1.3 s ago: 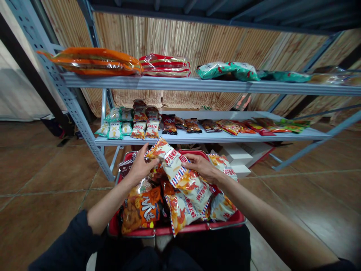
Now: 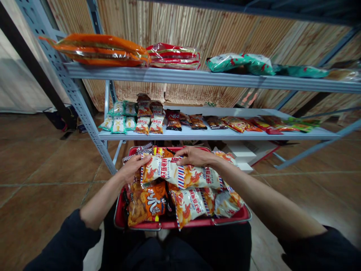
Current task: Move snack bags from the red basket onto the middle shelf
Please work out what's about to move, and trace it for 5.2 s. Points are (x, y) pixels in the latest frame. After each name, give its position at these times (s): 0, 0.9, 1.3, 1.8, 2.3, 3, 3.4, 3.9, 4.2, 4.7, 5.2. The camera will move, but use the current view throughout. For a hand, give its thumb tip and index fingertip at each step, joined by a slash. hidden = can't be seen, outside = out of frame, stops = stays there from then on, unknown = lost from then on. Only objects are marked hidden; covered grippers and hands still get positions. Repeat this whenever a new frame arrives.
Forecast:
white twin-pack of shrimp snack bags: (181, 175) (175, 164) (168, 153) (172, 156) (168, 157) (164, 155) (163, 156) (163, 155) (164, 156) (163, 153) (162, 150)
left hand: (152, 157)/(154, 160) (167, 161)/(167, 163) (165, 153)/(164, 150) (168, 161)/(167, 152) (164, 138)/(163, 141) (165, 122)/(162, 122) (164, 120)/(161, 121) (161, 119)/(160, 122) (165, 118)/(163, 121) (159, 119)/(160, 125) (155, 121)/(154, 123)
right hand: (178, 165)/(175, 165) (164, 156)/(161, 153) (172, 147)/(170, 141) (180, 146)/(175, 148) (173, 146)/(172, 144) (168, 150)/(166, 147) (166, 152)/(165, 150) (176, 136)/(168, 138) (177, 121)/(177, 123) (176, 122)/(176, 124) (174, 127)/(167, 133)

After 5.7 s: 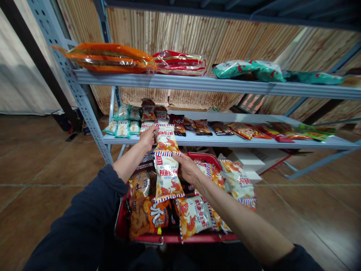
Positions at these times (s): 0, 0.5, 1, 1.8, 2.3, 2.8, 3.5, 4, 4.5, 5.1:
white twin-pack of shrimp snack bags: (167, 154) (170, 152) (170, 152) (178, 147) (172, 142) (177, 144) (177, 145) (173, 152) (172, 153) (171, 154)
left hand: (156, 126)/(157, 130) (163, 145)/(163, 149) (165, 149)/(165, 150) (165, 165)/(169, 169) (173, 176)/(169, 180) (177, 179)/(174, 184) (172, 183)/(172, 190) (162, 141)/(164, 144) (164, 140)/(164, 141) (161, 141)/(161, 142)
right hand: (171, 154)/(170, 153) (175, 154)/(174, 151) (174, 154)/(174, 152) (184, 145)/(183, 144) (180, 141)/(178, 140) (182, 144)/(181, 142) (182, 146)/(182, 144) (177, 150)/(176, 148) (176, 152)/(174, 150) (175, 153)/(174, 151)

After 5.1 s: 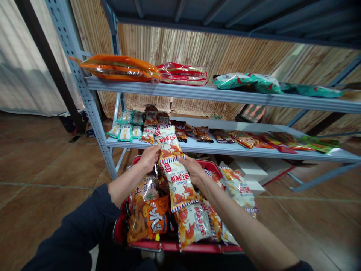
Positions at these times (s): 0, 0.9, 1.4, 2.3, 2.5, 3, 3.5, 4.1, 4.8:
white twin-pack of shrimp snack bags: (172, 160) (173, 160) (173, 156) (176, 154) (176, 154) (170, 152) (162, 153) (166, 158) (169, 165)
left hand: (163, 146)/(163, 147) (168, 149)/(167, 147) (166, 145)/(167, 147) (168, 154)/(167, 149) (168, 155)/(168, 147) (174, 148)/(174, 147) (158, 149)/(156, 145) (161, 158)/(160, 151) (151, 133)/(150, 135)
right hand: (176, 159)/(175, 157) (177, 158)/(176, 157) (178, 155)/(178, 153) (180, 154)/(181, 152) (180, 151)/(179, 151) (169, 155)/(169, 145) (162, 163)/(163, 150) (172, 160)/(170, 157) (174, 161)/(173, 161)

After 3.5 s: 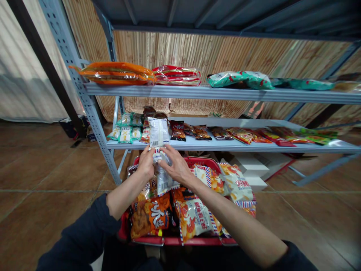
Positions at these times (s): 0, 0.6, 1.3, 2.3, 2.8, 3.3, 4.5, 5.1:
white twin-pack of shrimp snack bags: (161, 151) (165, 156) (168, 163) (168, 157) (168, 156) (168, 156) (176, 146) (173, 146)
left hand: (156, 148)/(154, 144) (160, 156)/(159, 150) (149, 133)/(148, 135) (156, 126)/(154, 127) (154, 126)/(153, 128) (154, 129)/(153, 130) (168, 174)/(170, 176) (166, 180)/(167, 178)
right hand: (161, 160)/(161, 148) (170, 158)/(169, 155) (172, 159)/(171, 159) (174, 156)/(172, 155) (174, 156)/(172, 154) (175, 156)/(172, 154) (181, 146)/(180, 144) (178, 145)/(179, 144)

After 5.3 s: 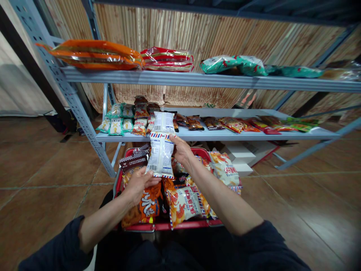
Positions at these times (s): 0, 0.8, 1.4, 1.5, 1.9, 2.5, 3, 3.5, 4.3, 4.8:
white twin-pack of shrimp snack bags: (162, 137) (159, 138) (160, 138) (161, 137) (160, 140) (160, 141) (158, 138) (161, 136) (170, 139) (172, 137)
left hand: (156, 172)/(156, 170) (152, 172)/(153, 169) (153, 172)/(153, 169) (150, 168)/(153, 165) (145, 142)/(150, 144) (152, 140)/(152, 139) (153, 136)/(153, 138) (158, 137)/(162, 135) (169, 147)/(175, 140) (160, 138)/(162, 140)
right hand: (169, 136)/(169, 136) (166, 143)/(165, 136) (166, 143)/(165, 136) (167, 142)/(166, 136) (167, 146)/(165, 138) (166, 146)/(165, 138) (167, 143)/(166, 133) (165, 139)/(167, 126) (174, 138)/(171, 132) (179, 137)/(178, 132)

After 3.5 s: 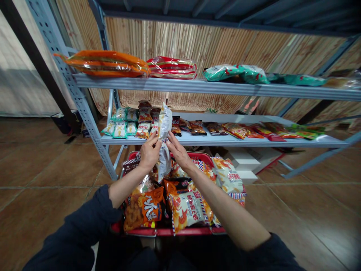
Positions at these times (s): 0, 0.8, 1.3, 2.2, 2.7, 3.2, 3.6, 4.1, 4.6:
white twin-pack of shrimp snack bags: (164, 141) (173, 143) (175, 142) (176, 139) (179, 138) (175, 131) (171, 123) (169, 123) (169, 118)
left hand: (161, 141)/(165, 139) (172, 152)/(178, 145) (163, 143)/(165, 144) (166, 167)/(167, 165) (168, 162)/(170, 162) (167, 153)/(169, 152) (164, 144)/(165, 144) (162, 143)/(163, 141) (162, 138)/(164, 137)
right hand: (168, 144)/(170, 131) (177, 142)/(174, 137) (181, 142)/(180, 137) (181, 140)/(182, 136) (182, 138)/(183, 135) (179, 131)/(178, 129) (175, 124)/(175, 121) (172, 123)/(172, 120) (172, 118)/(172, 116)

